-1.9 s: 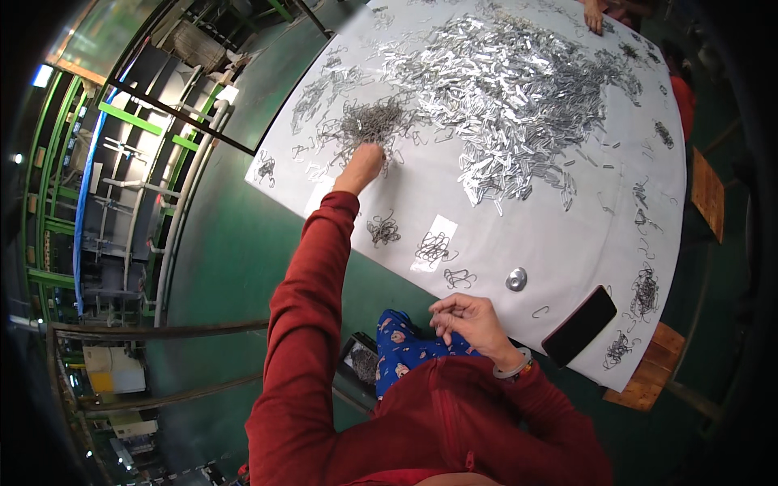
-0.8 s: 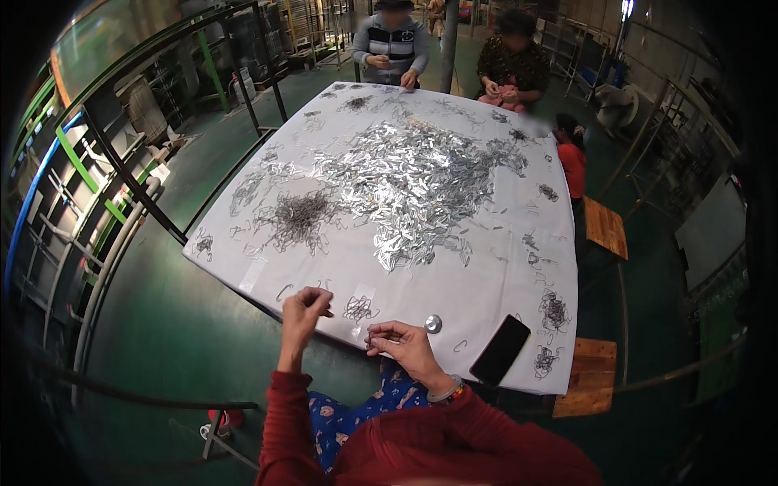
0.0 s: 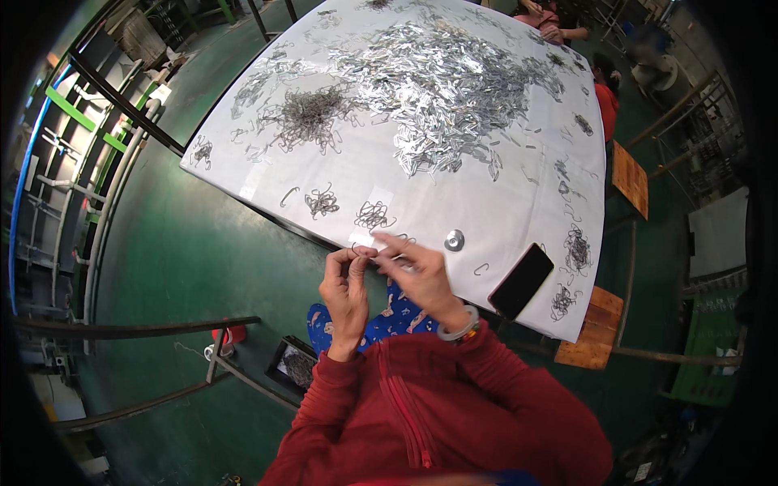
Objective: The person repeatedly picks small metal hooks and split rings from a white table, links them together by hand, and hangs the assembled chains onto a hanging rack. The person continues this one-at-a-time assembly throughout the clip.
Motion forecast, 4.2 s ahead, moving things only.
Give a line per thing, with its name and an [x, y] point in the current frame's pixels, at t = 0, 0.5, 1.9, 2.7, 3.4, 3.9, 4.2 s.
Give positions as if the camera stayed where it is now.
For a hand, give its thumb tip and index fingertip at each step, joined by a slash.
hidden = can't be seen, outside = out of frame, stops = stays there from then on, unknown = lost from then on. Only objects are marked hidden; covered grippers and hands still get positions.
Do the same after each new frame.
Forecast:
small bunch of linked metal hooks and clips: [363, 250] [353, 280] [360, 253] [365, 276] [356, 267] [342, 272] [342, 275]
left hand: [361, 257]/[360, 255] [347, 281]/[344, 281] [340, 257]/[325, 241] [330, 187]/[329, 189] [355, 272]/[350, 269] [336, 273]/[331, 272] [339, 275]/[335, 273]
right hand: [385, 254]/[378, 235] [430, 175]/[428, 175] [369, 249]/[367, 239] [369, 276]/[364, 266] [368, 275]/[362, 257] [414, 163]/[417, 155] [379, 202]/[373, 194]

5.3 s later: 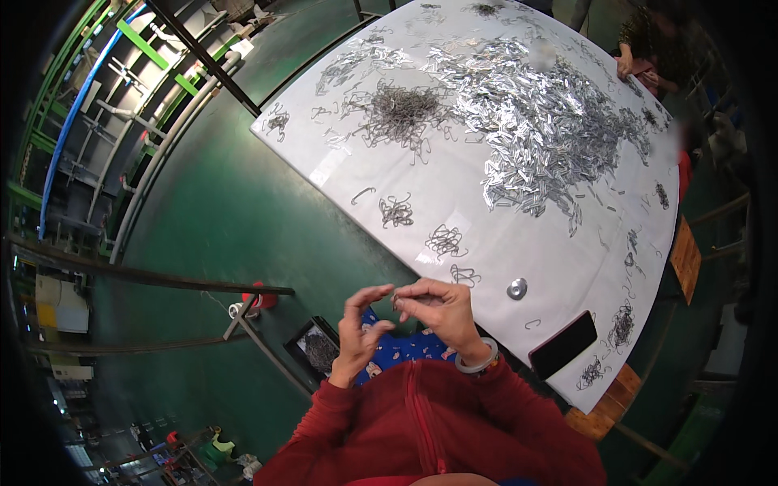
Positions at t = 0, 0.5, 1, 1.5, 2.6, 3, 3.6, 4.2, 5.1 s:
small bunch of linked metal hooks and clips: [395, 299] [395, 321] [400, 315] [411, 310] [401, 311] [409, 298] [401, 300] [405, 318] [405, 311]
left hand: [391, 314]/[378, 289] [405, 159]/[397, 160] [398, 227]/[397, 227] [403, 314]/[402, 310] [390, 315]/[392, 313] [407, 310]/[407, 304] [399, 313]/[392, 300] [420, 148]/[406, 152] [399, 313]/[396, 308]
right hand: [401, 303]/[396, 293] [400, 326]/[393, 318] [406, 321]/[400, 311] [418, 316]/[412, 302] [511, 217]/[508, 208] [414, 303]/[411, 286] [406, 302]/[405, 290] [411, 321]/[406, 313] [411, 320]/[406, 309]

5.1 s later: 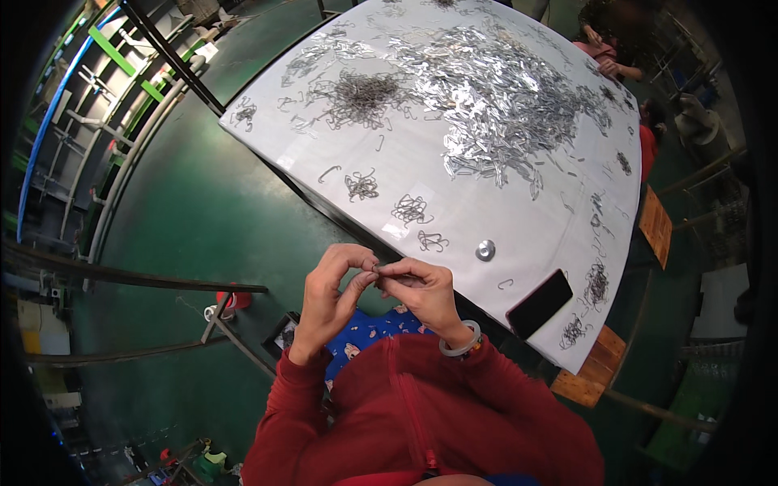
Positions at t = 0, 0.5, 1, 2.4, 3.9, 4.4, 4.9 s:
small bunch of linked metal hooks and clips: [377, 270] [374, 266] [365, 259] [363, 269] [366, 266] [363, 263] [370, 272]
left hand: [371, 270]/[368, 265] [368, 268]/[365, 266] [356, 265]/[356, 263] [341, 253]/[338, 242] [361, 263]/[359, 258] [353, 260]/[354, 258] [356, 267]/[357, 264]
right hand: [383, 280]/[378, 270] [381, 278]/[376, 263] [468, 173]/[462, 167] [372, 271]/[367, 260] [376, 276]/[369, 265] [462, 152]/[457, 146] [429, 186]/[426, 179]

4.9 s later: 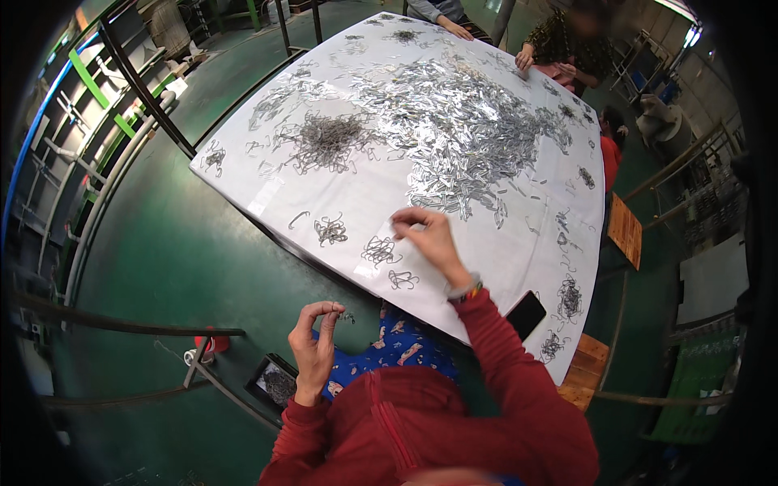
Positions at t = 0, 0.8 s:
left hand: [332, 311]/[333, 308] [316, 304]/[321, 296]
right hand: [396, 227]/[392, 220] [347, 310]/[342, 299]

